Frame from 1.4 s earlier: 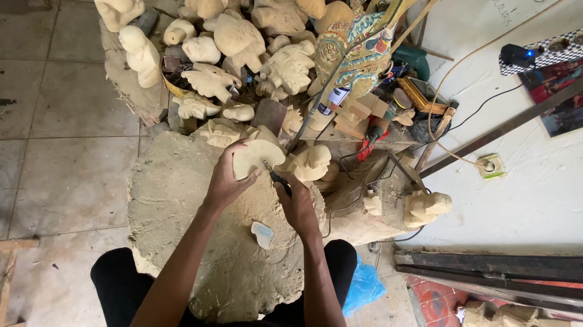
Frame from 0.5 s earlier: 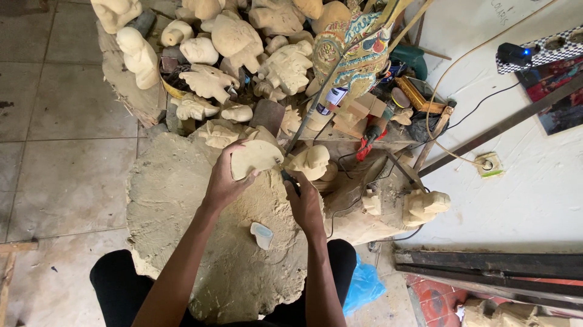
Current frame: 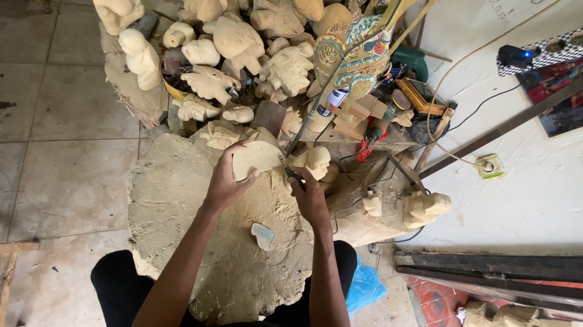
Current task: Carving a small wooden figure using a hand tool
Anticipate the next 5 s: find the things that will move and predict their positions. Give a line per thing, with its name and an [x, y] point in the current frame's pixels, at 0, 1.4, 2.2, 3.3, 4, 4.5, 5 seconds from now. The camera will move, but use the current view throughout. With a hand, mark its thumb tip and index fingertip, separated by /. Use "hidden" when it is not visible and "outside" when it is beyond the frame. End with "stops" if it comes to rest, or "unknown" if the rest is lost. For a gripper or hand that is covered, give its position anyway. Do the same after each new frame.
pale wooden figure with flat base: [256, 158] [254, 158] [255, 158] [254, 158] [250, 157] [244, 157] [245, 161]
dark rotary carving tool: [292, 174] [292, 176] [291, 167] [277, 175] [272, 176] [264, 180] [260, 186]
left hand: [257, 174]/[245, 152] [256, 174]/[244, 151] [257, 175]/[244, 152] [259, 179]/[242, 149] [248, 171]/[244, 141] [237, 161]/[244, 138] [251, 167]/[248, 146]
right hand: [291, 179]/[289, 170] [291, 181]/[290, 172] [292, 174]/[289, 163] [274, 181]/[272, 168] [271, 181]/[272, 173] [264, 185]/[263, 176] [261, 189]/[258, 181]

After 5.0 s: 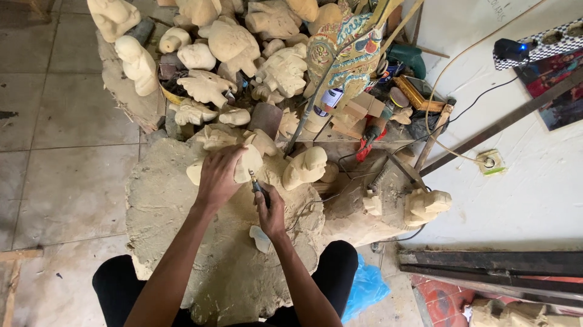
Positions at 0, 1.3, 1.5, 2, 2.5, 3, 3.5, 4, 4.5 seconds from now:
left hand: [249, 169]/[246, 148] [240, 168]/[236, 146] [239, 168]/[237, 148] [241, 171]/[238, 147] [246, 168]/[242, 143] [247, 168]/[246, 143] [243, 161]/[249, 139] [243, 168]/[240, 137] [245, 170]/[247, 143]

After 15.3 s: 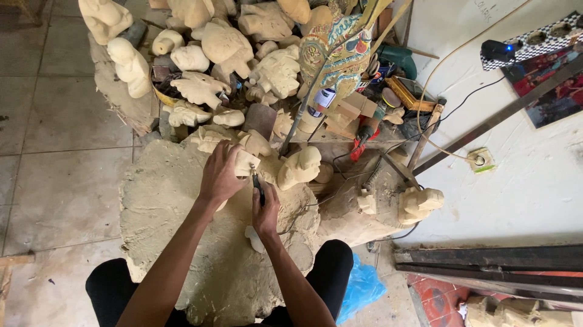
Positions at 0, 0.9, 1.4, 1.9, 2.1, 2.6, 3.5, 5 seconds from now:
right hand: [254, 188]/[255, 178] [257, 188]/[258, 177] [261, 187]/[264, 177] [258, 189]/[260, 179] [261, 188]/[263, 177] [263, 188]/[266, 176] [260, 187]/[262, 175] [264, 186]/[268, 173]

